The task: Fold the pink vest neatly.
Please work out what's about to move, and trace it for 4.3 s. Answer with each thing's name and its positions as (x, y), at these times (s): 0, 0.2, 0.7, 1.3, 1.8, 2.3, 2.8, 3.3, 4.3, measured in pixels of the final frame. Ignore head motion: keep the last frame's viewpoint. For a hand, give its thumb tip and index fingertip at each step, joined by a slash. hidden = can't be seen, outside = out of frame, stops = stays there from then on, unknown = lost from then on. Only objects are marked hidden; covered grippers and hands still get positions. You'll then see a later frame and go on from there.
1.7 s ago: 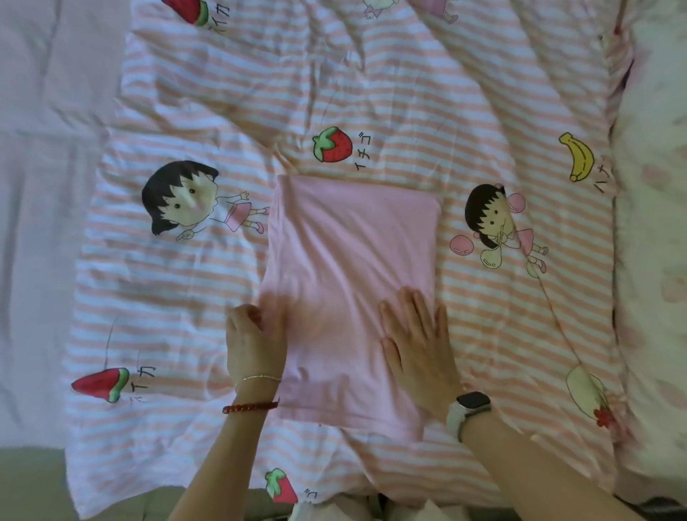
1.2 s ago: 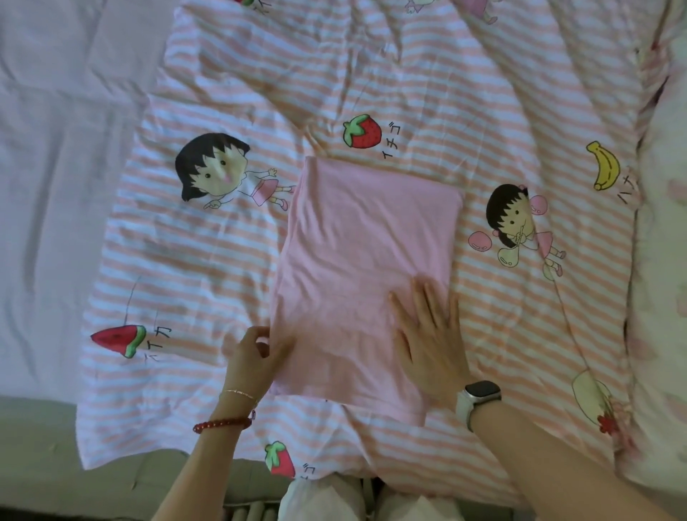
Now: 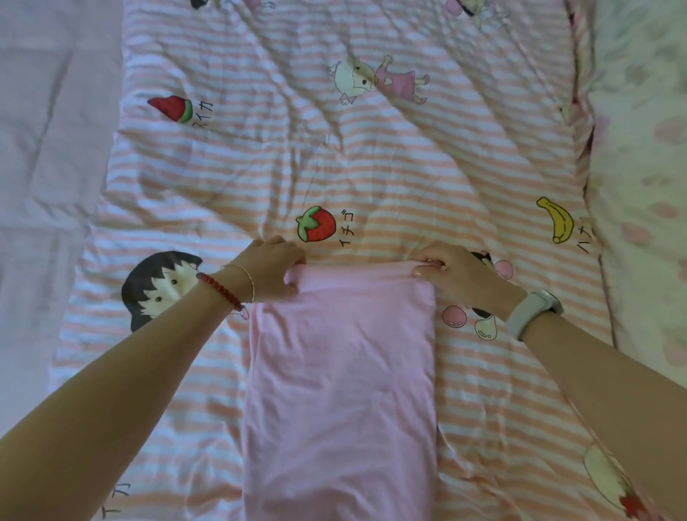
pink vest: (343, 392) (346, 388) (361, 324) (357, 372) (357, 362) (357, 366) (364, 382) outside outside
left hand: (296, 284)/(302, 262) (298, 278)/(297, 263) (291, 225)/(287, 217) (284, 439)/(291, 425) (346, 340)/(338, 301) (293, 337)/(281, 351) (289, 354)/(275, 371) outside outside
right hand: (416, 269)/(419, 272) (424, 264)/(415, 263) (458, 216)/(453, 207) (436, 427)/(433, 424) (377, 343)/(372, 309) (428, 343)/(428, 362) (427, 355)/(427, 351) outside outside

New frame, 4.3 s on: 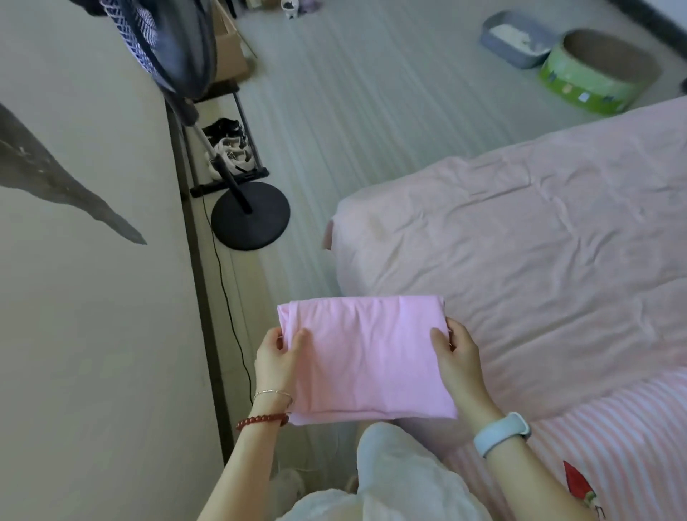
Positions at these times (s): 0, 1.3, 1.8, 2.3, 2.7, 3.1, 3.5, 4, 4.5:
pink vest: (368, 358) (376, 26) outside outside outside outside outside outside outside
left hand: (301, 331)/(290, 349) outside outside outside outside outside outside outside outside
right hand: (433, 328)/(433, 317) (418, 40)/(416, 46) outside outside/(615, 8) outside outside outside outside outside

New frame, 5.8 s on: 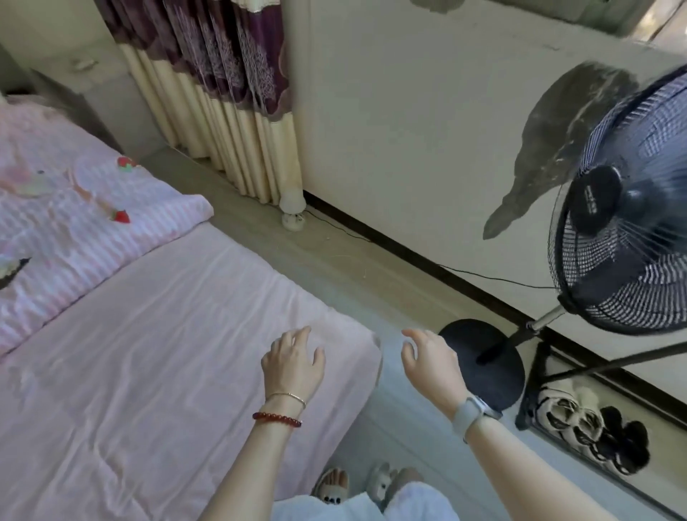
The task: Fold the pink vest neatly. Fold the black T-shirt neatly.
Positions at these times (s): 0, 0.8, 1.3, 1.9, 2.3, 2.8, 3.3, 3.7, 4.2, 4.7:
black collared T-shirt: outside outside outside outside outside outside outside outside outside (38, 183)
left hand: (316, 342)/(307, 322) (308, 196)/(294, 191) (194, 119)/(180, 117) (25, 44)/(6, 46) outside outside outside outside outside outside
right hand: (407, 340)/(402, 326) (387, 174)/(381, 172) (249, 92)/(242, 94) (85, 36)/(77, 37) outside outside outside outside outside outside

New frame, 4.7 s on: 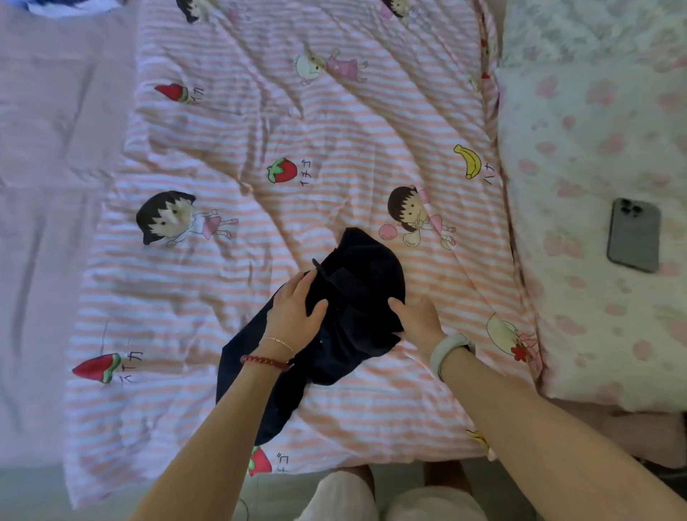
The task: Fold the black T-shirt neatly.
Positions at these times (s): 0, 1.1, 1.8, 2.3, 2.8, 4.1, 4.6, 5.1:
black collared T-shirt: (327, 322) (450, 354) outside outside (413, 411) (336, 269) (337, 270) (342, 272)
left hand: (324, 297)/(314, 267) (456, 278)/(458, 260) outside outside (222, 295)/(230, 292) (269, 226)/(284, 211) (296, 193)/(283, 185) (356, 167)/(338, 152)
right hand: (389, 301)/(392, 308) (585, 301)/(600, 284) outside outside (506, 268)/(479, 267) (326, 170)/(330, 173) (340, 197)/(329, 185) (395, 190)/(406, 202)

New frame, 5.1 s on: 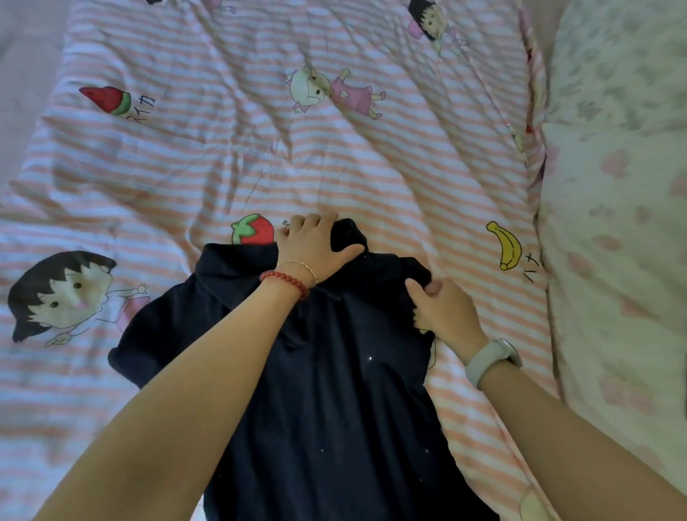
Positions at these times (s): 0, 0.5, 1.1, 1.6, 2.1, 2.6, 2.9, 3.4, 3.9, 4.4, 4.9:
black collared T-shirt: (322, 387) (342, 373) (319, 407) (333, 424) (342, 447) (346, 459) (349, 475) (315, 382) (304, 339) (310, 335) (304, 332)
left hand: (357, 241)/(334, 213) (331, 209)/(331, 212) (363, 414)/(355, 369) (268, 517)/(226, 489) outside outside outside (118, 375)/(134, 397) (211, 338)/(166, 318) (249, 392)/(207, 359) (310, 379)/(288, 338)
right hand: (408, 279)/(420, 295) (452, 248)/(460, 248) (423, 390)/(432, 393) (476, 477)/(470, 471) (525, 504)/(524, 500) outside outside (452, 281)/(446, 277) (369, 290)/(355, 261) (434, 314)/(445, 312) (411, 316)/(414, 302)

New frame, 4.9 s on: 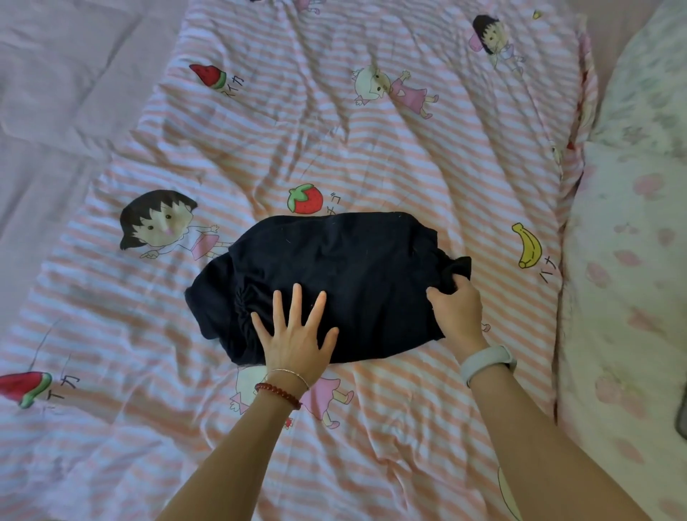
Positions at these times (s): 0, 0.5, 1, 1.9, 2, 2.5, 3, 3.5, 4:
black collared T-shirt: (335, 286) (269, 285) (271, 298) (264, 290) (269, 289) (269, 304) (277, 298) (269, 297) (277, 299)
left hand: (334, 324)/(320, 288) (200, 315)/(221, 309) (238, 310)/(230, 300) (270, 298)/(235, 295) (271, 298)/(265, 302) (209, 321)/(199, 332) (221, 297)/(214, 301) (223, 321)/(211, 337) (235, 334)/(236, 315)
right hand: (428, 286)/(433, 276) (254, 319)/(246, 296) (285, 272)/(249, 257) (263, 234)/(268, 235) (263, 234)/(271, 235) (235, 269)/(207, 276) (203, 263)/(176, 263) (201, 246)/(193, 262) (259, 270)/(234, 286)

